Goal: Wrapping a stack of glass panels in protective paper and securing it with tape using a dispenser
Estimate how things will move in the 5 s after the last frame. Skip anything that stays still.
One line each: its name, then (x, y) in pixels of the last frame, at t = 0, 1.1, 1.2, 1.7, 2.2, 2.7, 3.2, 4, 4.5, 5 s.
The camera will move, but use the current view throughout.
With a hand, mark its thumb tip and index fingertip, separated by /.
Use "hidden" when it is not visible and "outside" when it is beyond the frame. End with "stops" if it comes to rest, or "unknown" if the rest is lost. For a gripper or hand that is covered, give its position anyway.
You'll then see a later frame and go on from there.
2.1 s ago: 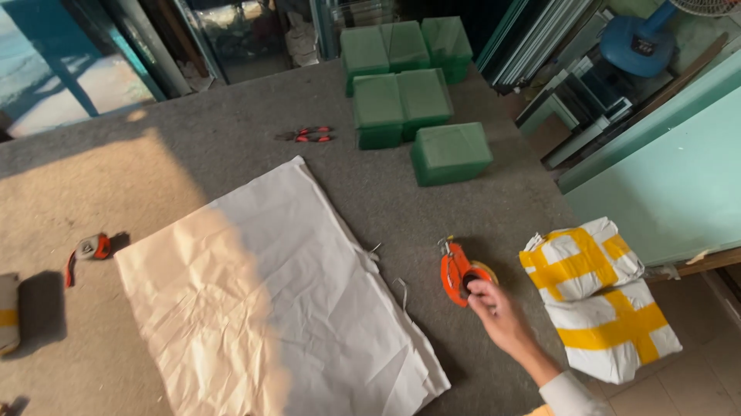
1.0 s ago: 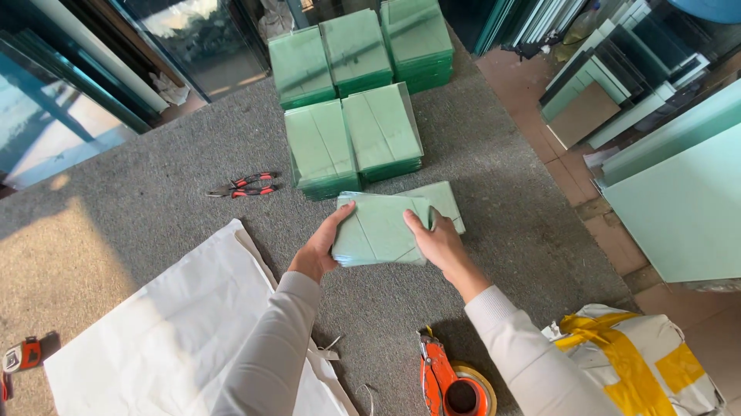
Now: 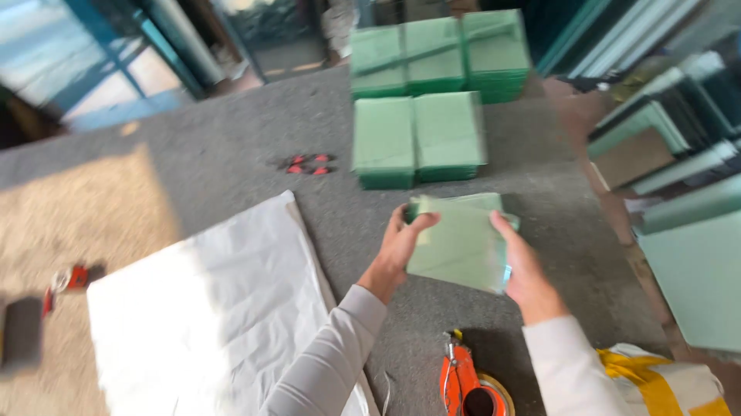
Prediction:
stack of green glass panels: (459, 245) outside outside outside outside outside (244, 400) stops
stack of green glass panels: (463, 202) (463, 202) (463, 202) (463, 202) (463, 202) (463, 202) (463, 202) (473, 232) (422, 316) outside
left hand: (434, 219)/(409, 208) outside outside outside outside/(129, 393) (154, 365)/(203, 358) outside/(387, 391) (437, 213)/(430, 221) (352, 348)/(356, 326) outside
right hand: (483, 212)/(478, 223) outside/(209, 383) (153, 411)/(206, 376) (155, 398)/(205, 357) (239, 385)/(282, 365) (207, 381)/(223, 386) (448, 269)/(462, 246) (475, 217)/(507, 224) (427, 306)/(467, 274) outside/(177, 407)

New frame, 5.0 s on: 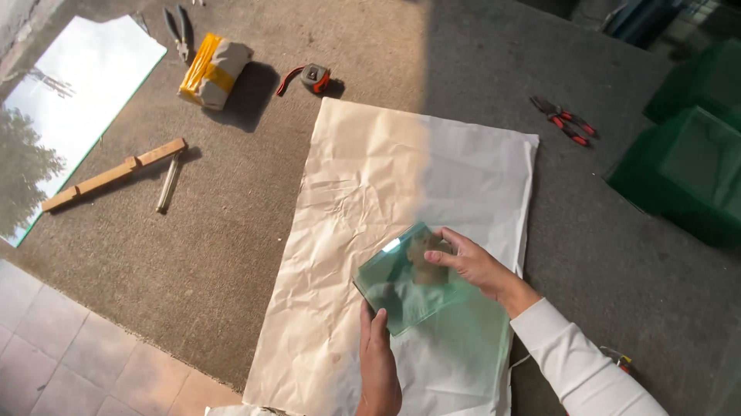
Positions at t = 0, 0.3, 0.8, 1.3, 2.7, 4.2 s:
white wrapping paper sheet: (399, 260) (399, 260) (399, 260) (399, 260) (399, 260) (402, 280)
stack of green glass panels: (408, 275) (402, 270) (398, 266) (416, 271) (417, 226) (417, 226)
left hand: (383, 312)/(370, 289) (378, 314)/(363, 297) (354, 276)/(366, 271) (429, 191)/(428, 215) (324, 305)/(340, 297) outside/(457, 405)
right hand: (424, 254)/(421, 245) (418, 247)/(432, 227) (419, 227)/(426, 216) (488, 269)/(461, 267) (505, 247)/(477, 242) (500, 395)/(487, 397)

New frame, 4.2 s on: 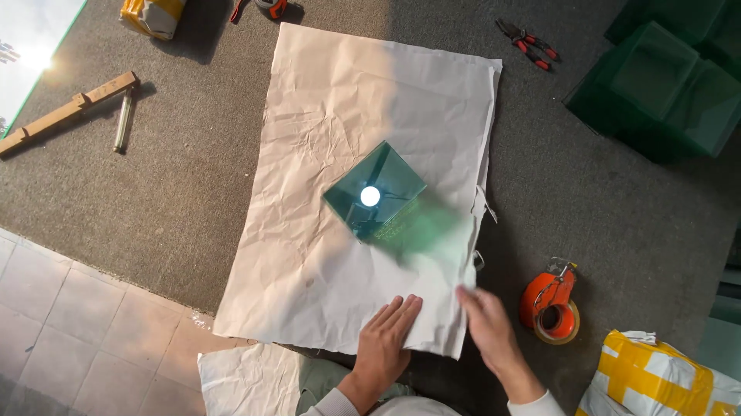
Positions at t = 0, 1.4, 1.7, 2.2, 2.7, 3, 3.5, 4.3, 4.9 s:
white wrapping paper sheet: (370, 202) (354, 163) (354, 160) (358, 162) (364, 156) (363, 145) (366, 166) (381, 156) (385, 176)
left hand: (396, 351)/(420, 301) (368, 217)/(364, 182) (355, 203)/(346, 162) (318, 143)/(325, 148) (303, 87)/(297, 88) (307, 78)/(292, 85) (316, 119)/(337, 124) (343, 179)/(347, 165) (391, 185)/(368, 152)
right hand: (458, 288)/(447, 294) (356, 139)/(357, 129) (356, 195)/(342, 163) (319, 183)/(328, 171) (317, 175)/(322, 168) (322, 179)/(330, 169) (325, 176)/(334, 167) (399, 145)/(399, 124) (464, 14)/(456, 72)

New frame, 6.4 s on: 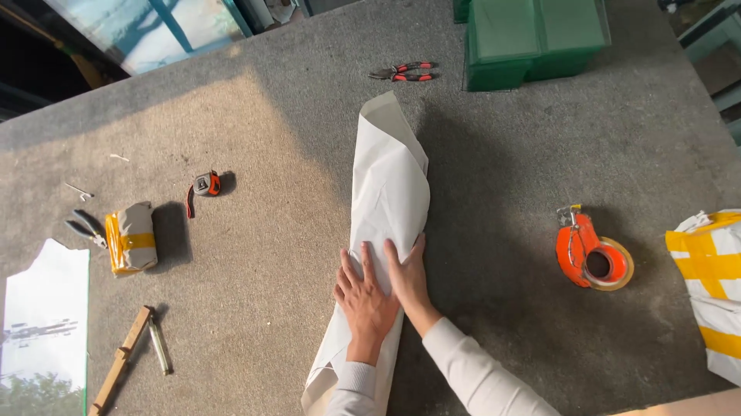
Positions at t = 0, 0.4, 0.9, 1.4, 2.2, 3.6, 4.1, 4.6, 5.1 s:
white wrapping paper sheet: (377, 254) (380, 243) (377, 244) (375, 244) (371, 246) (363, 290) (360, 302) (357, 324) (351, 314)
left hand: (394, 283)/(361, 245) (380, 263)/(345, 229) (367, 230)/(366, 221) (374, 237)/(379, 229) (381, 249)/(376, 226) (352, 270)/(334, 245) (392, 230)/(362, 215) (393, 255)/(350, 236) (406, 274)/(374, 232)
right hand: (385, 242)/(420, 236) (379, 236)/(402, 220) (369, 234)/(392, 216) (382, 222)/(395, 223) (387, 243)/(394, 247) (354, 271)/(339, 262) (349, 298)/(356, 291) (407, 200)/(389, 216) (382, 219)/(371, 239)

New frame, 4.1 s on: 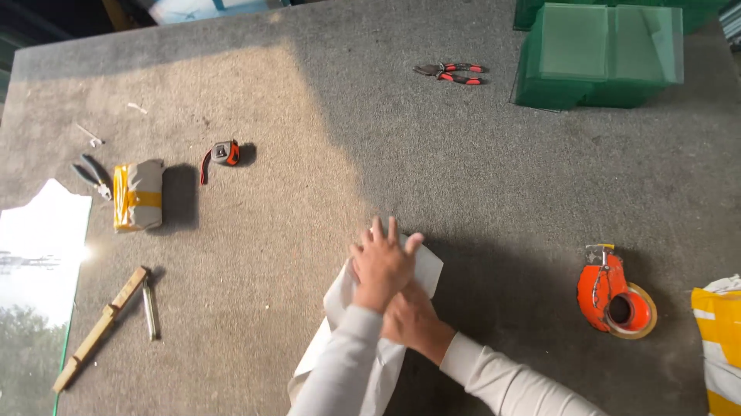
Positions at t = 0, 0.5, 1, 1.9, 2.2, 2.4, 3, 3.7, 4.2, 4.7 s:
orange tape dispenser: (613, 296) (613, 296) (613, 296) (613, 296) (613, 296) (613, 296) (613, 296) (613, 296) (570, 309) (431, 352)
white wrapping paper sheet: (376, 306) (369, 327) (360, 316) (333, 319) (324, 315) (330, 321) (358, 309) (337, 323) (324, 341) (312, 347)
left hand: (422, 236)/(391, 214) (419, 263)/(375, 235) (428, 285)/(402, 235) (388, 304)/(387, 304) (385, 320)/(371, 312) (375, 272)/(358, 243) (380, 276)/(368, 253) (383, 296)/(373, 255) (377, 322)/(384, 300) (375, 326)/(372, 296)
right hand: (365, 300)/(375, 294) (442, 207)/(417, 219) (409, 221)/(393, 240) (381, 281)/(359, 258) (370, 278)/(353, 255) (373, 277)/(355, 249) (394, 237)/(399, 237) (510, 290)/(550, 283) (561, 340)/(573, 348) (428, 400)/(437, 365)

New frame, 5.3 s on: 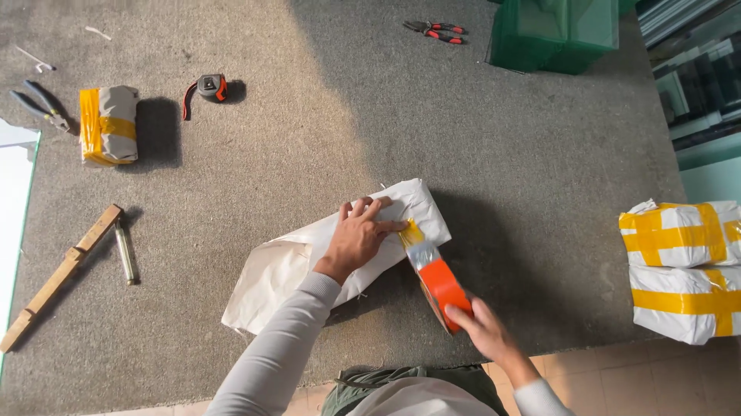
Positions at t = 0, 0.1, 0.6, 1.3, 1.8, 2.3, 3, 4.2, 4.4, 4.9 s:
orange tape dispenser: (440, 287) (452, 310) (443, 294) (487, 306) (504, 279) (486, 309) (467, 314) (455, 321) (444, 294) (428, 262)
white wrapping paper sheet: (336, 257) (337, 256) (340, 261) (338, 256) (350, 250) (348, 250) (339, 254) (352, 257) (357, 255) (352, 238)
left hand: (392, 228)/(406, 225) (395, 229)/(408, 226) (406, 245)/(405, 232) (407, 246)/(405, 227) (431, 234)/(419, 218) (440, 236)/(444, 240) (370, 188)/(375, 191) (429, 250)/(421, 187) (423, 260)/(416, 191) (405, 239)/(411, 172)
right hand: (450, 308)/(443, 305) (459, 325)/(459, 331) (439, 293)/(461, 305) (491, 299)/(502, 312) (538, 297)/(533, 284) (520, 336)/(511, 319) (488, 321)/(483, 334) (468, 326)/(477, 348) (454, 291)/(462, 307) (438, 260)/(446, 276)

